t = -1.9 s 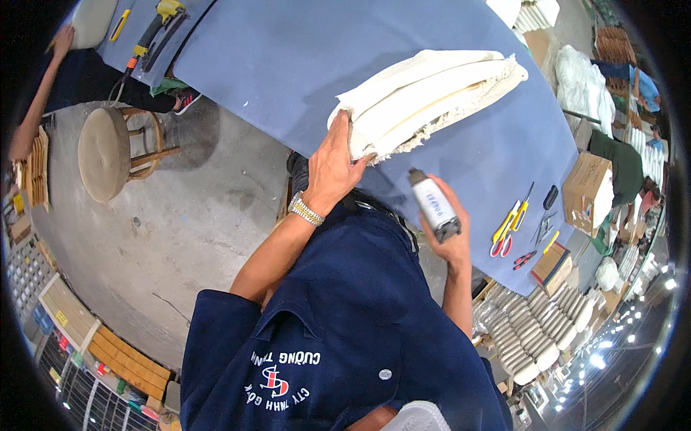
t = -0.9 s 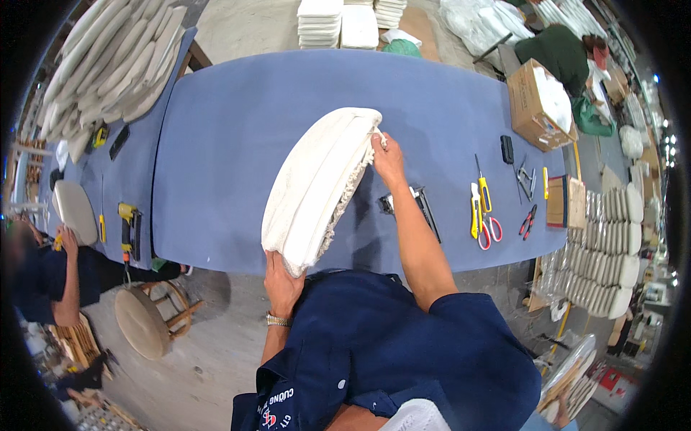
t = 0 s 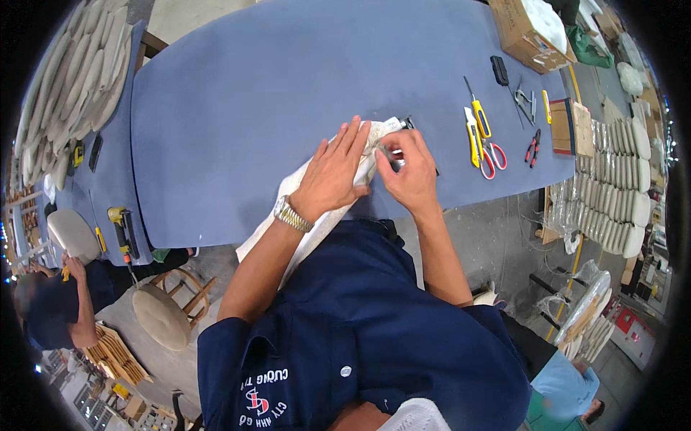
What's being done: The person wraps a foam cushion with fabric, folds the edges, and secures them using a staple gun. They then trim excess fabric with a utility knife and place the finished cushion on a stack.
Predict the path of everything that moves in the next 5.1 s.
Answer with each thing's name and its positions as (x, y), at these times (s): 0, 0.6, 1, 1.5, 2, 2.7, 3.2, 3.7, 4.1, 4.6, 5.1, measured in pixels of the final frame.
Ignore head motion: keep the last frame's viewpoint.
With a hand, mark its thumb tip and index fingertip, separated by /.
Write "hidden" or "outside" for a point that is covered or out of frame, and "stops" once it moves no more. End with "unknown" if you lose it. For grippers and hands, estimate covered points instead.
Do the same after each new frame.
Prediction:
cream fabric-covered cushion: (306, 210) (295, 205) (294, 203) (305, 201) (294, 189) (314, 196) (311, 203) (308, 193) (306, 184) (306, 171) (312, 171)
silver pneumatic staple gun: (402, 138) (402, 138) (402, 138) (402, 138) (402, 138) (402, 138) (402, 138) (410, 152) (420, 176) (409, 175) (409, 176)
left hand: (364, 190)/(361, 126) (368, 180)/(367, 128) (366, 178)/(366, 127) (366, 174)/(379, 130) (357, 173)/(372, 144) (369, 137)/(378, 123) (369, 160)/(369, 121) (372, 159)/(367, 120) (371, 166)/(370, 126) (366, 169)/(370, 124) (366, 173)/(373, 126)
right hand: (377, 154)/(385, 145) (381, 158)/(385, 155) (377, 158)/(382, 152) (389, 151)/(390, 166) (381, 151)/(369, 175) (368, 158)/(355, 173) (376, 162)/(362, 171) (393, 159)/(404, 124) (409, 196)/(413, 154) (395, 198)/(402, 153) (396, 192)/(398, 152)

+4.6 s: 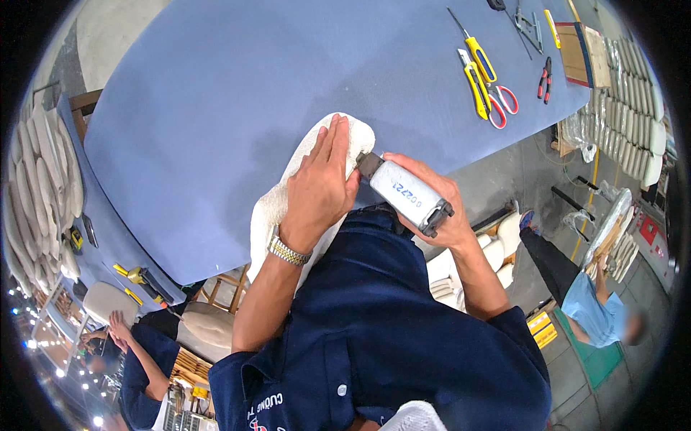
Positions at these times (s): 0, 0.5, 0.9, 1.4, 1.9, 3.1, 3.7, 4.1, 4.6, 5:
cream fabric-covered cushion: (286, 205) (292, 199) (284, 201) (291, 189) (286, 197) (282, 178) (298, 138) (265, 139) (241, 143) (251, 161)
silver pneumatic staple gun: (405, 194) (405, 189) (399, 198) (401, 203) (401, 191) (423, 136) stops
yellow utility knife: (474, 85) (474, 85) (474, 85) (474, 85) (474, 85) (474, 85) (474, 85) (474, 77) (474, 70) (434, 77)
left hand: (353, 172)/(341, 119) (355, 174)/(346, 118) (339, 172)/(332, 117) (344, 181)/(341, 121) (351, 171)/(342, 118) (263, 162)/(258, 144) (240, 253)/(200, 252) (249, 212)/(219, 216) (209, 210)/(206, 208) (237, 217)/(225, 205)
right hand: (393, 215)/(390, 156) (394, 205)/(386, 152) (389, 218)/(382, 158) (388, 219)/(379, 161) (389, 208)/(378, 157) (299, 213)/(285, 163) (262, 223)/(246, 204) (440, 49)/(449, 30) (469, 73)/(480, 61) (418, 82)/(410, 61)

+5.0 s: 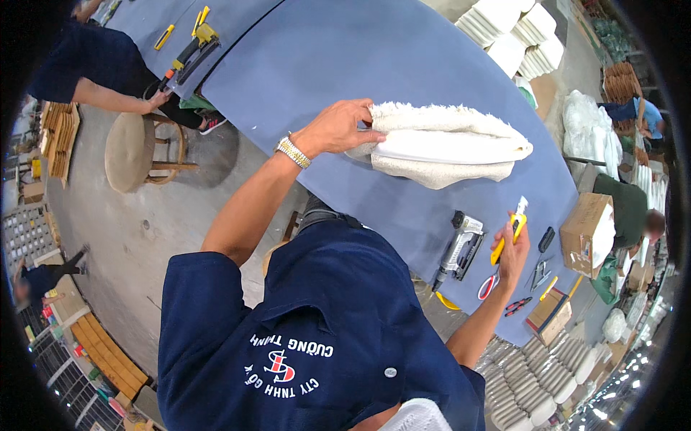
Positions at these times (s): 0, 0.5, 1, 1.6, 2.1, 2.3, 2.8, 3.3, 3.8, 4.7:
yellow utility knife: (510, 232) (410, 165) (398, 162) (395, 164) (391, 162) (390, 166) (426, 169) (399, 137) (404, 132) (412, 139)
left hand: (383, 140)/(379, 125) (384, 152)/(378, 144) (386, 147)/(379, 140) (383, 149)/(375, 144) (381, 149)/(376, 143) (378, 153)/(375, 144) (386, 151)/(377, 149) (383, 128)/(387, 140) (379, 137)/(380, 134) (364, 146)/(366, 139)
right hand: (504, 225)/(508, 216) (409, 170)/(415, 161) (408, 167)/(407, 159) (406, 167)/(404, 156) (405, 166)/(405, 157) (405, 168)/(405, 160) (435, 174)/(435, 165) (394, 151)/(404, 140) (386, 135)/(397, 134) (396, 121)/(397, 120)

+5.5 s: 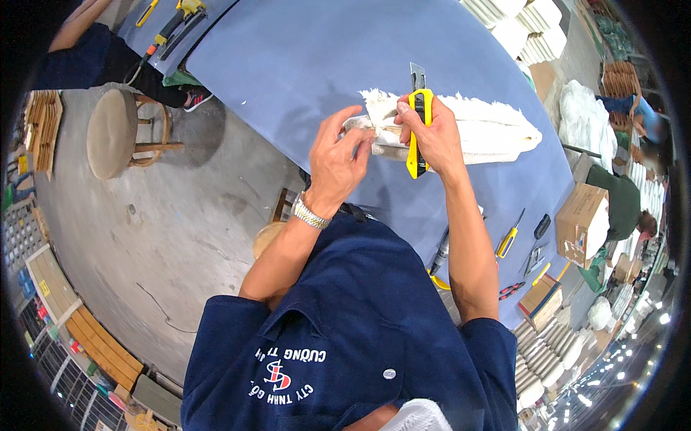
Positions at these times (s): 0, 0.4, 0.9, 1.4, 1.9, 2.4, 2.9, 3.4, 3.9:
cream fabric-covered cushion: (445, 129) (442, 125) (441, 124) (448, 126) (461, 128) (438, 111) (406, 99) (405, 108) (395, 127)
yellow utility knife: (418, 124) (411, 140) (409, 138) (404, 135) (390, 132) (427, 211) (310, 320) (461, 281) (503, 228)
left hand: (368, 139)/(367, 133) (367, 149)/(367, 147) (367, 149)/(368, 147) (359, 147)/(358, 145) (361, 145)/(360, 139) (349, 115)/(357, 84) (337, 97)/(337, 96) (340, 118)/(335, 115) (360, 204)/(368, 176)
right hand: (400, 104)/(401, 105) (403, 152)/(413, 141) (408, 151)/(415, 139) (413, 147)/(412, 138) (372, 144)/(379, 127) (419, 195)/(418, 195) (314, 312)/(310, 312) (466, 271)/(467, 271) (433, 234)/(444, 220)

